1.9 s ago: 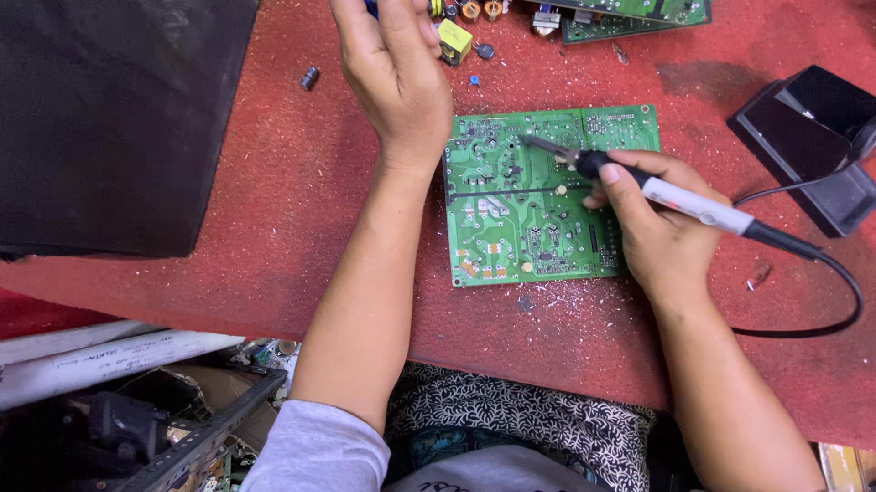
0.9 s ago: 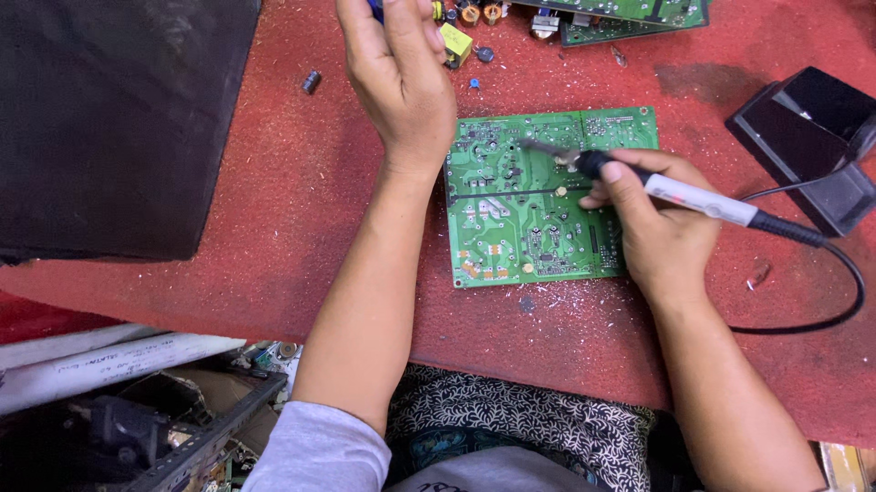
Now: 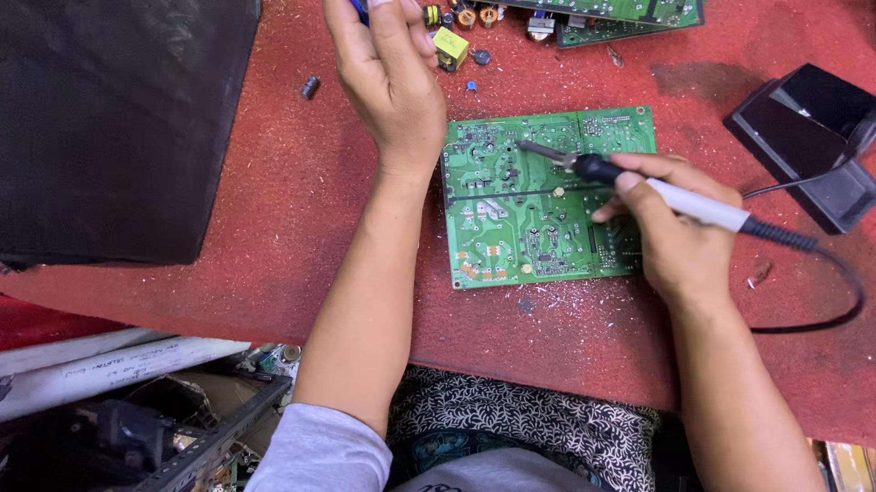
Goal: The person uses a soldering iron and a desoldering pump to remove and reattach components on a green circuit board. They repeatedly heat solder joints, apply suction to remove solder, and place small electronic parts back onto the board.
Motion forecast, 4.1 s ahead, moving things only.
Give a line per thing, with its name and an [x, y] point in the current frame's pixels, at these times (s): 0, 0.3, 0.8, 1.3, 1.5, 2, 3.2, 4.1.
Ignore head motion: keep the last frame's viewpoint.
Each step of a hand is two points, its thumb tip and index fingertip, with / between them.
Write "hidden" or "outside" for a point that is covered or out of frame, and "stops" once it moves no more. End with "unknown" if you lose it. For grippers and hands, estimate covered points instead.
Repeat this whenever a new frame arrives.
white and black soldering iron: [658, 191] [671, 188] [673, 189] [676, 179] [688, 183] [677, 180] [690, 179] [685, 185]
right hand: [618, 173]/[609, 158] [634, 165]/[634, 166] [635, 161]/[633, 167] [640, 153]/[638, 159] [650, 155]/[646, 167] [641, 151]/[635, 159] [654, 149]/[645, 159] [646, 157]/[639, 166]

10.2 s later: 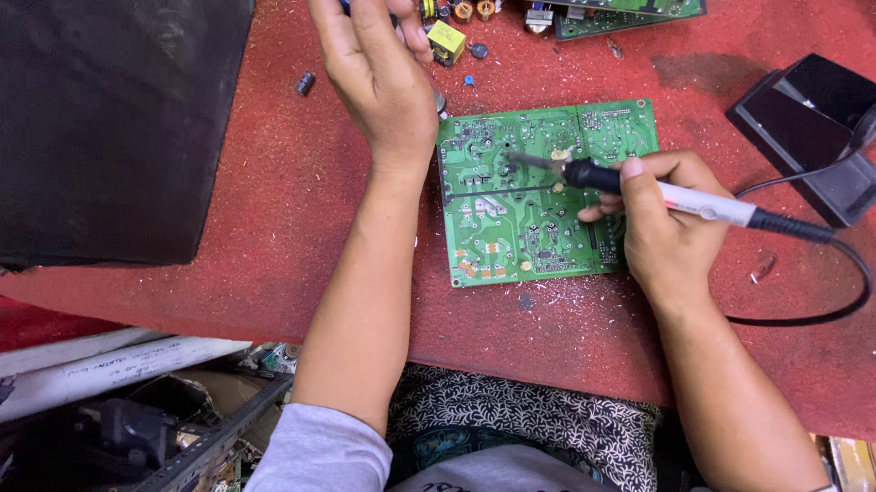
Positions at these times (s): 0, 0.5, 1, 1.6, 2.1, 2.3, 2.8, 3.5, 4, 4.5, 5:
blue and silver desoldering pump: [345, 5] [345, 5] [343, 5] [344, 6] [424, 47] [434, 48] [450, 53] stops
left hand: outside/[388, 4] outside/[388, 6] outside/[384, 5] outside/[384, 5] outside/[415, 6] outside/[428, 9] outside/[447, 15] outside/[455, 17] stops
right hand: [632, 159]/[626, 176] [637, 156]/[631, 173] [635, 159]/[632, 182] [633, 160]/[627, 176] [634, 155]/[630, 172] [638, 155]/[634, 176] [636, 157]/[630, 174] [622, 163]/[622, 179] [608, 178]/[612, 180] stops

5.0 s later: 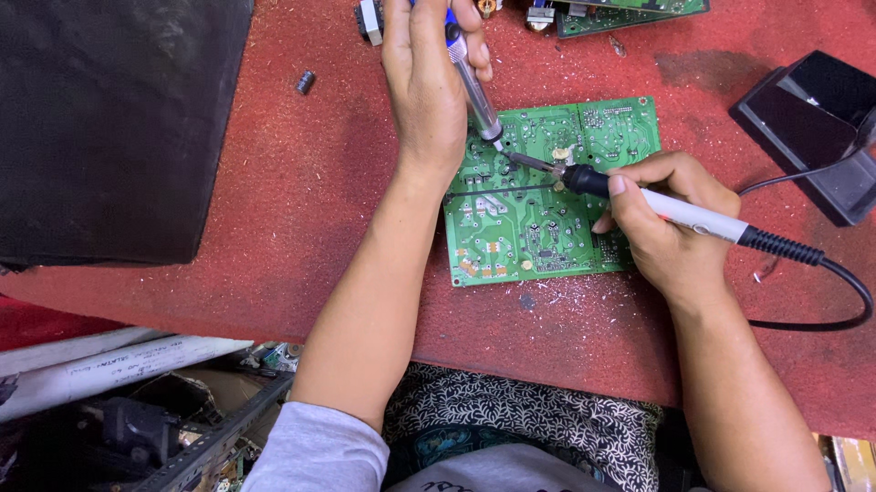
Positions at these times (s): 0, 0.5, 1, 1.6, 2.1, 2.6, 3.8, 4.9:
white and black soldering iron: [661, 205] [663, 204] [662, 205] [657, 210] [641, 228] [642, 229] [679, 186] [677, 190]
left hand: outside/[459, 17] outside/[450, 13] outside/[442, 8] outside/[448, 14] stops
right hand: [613, 175]/[618, 182] [616, 171]/[618, 182] [621, 171]/[621, 182] [615, 173]/[620, 189] [603, 193]/[611, 203] [604, 192]/[613, 204] [644, 151]/[633, 165] [642, 155]/[632, 169]

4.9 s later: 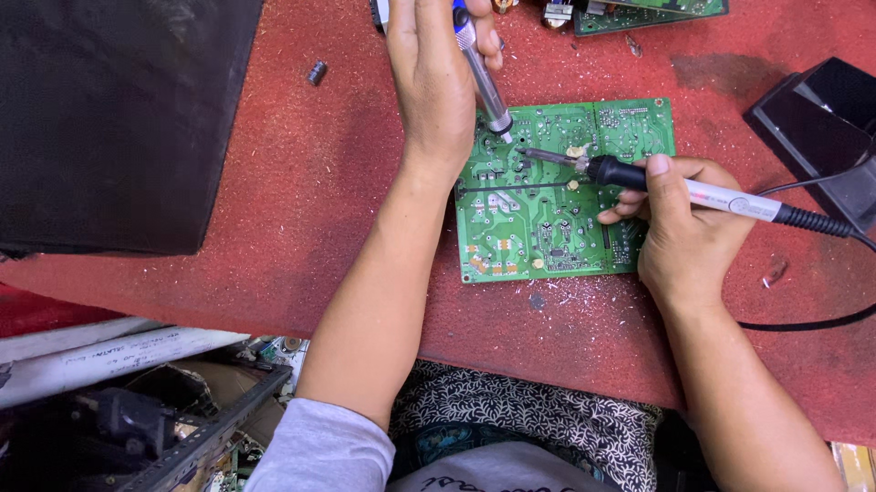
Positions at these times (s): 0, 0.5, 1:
right hand: [657, 156]/[646, 170] [640, 166]/[650, 175] [634, 169]/[649, 184]

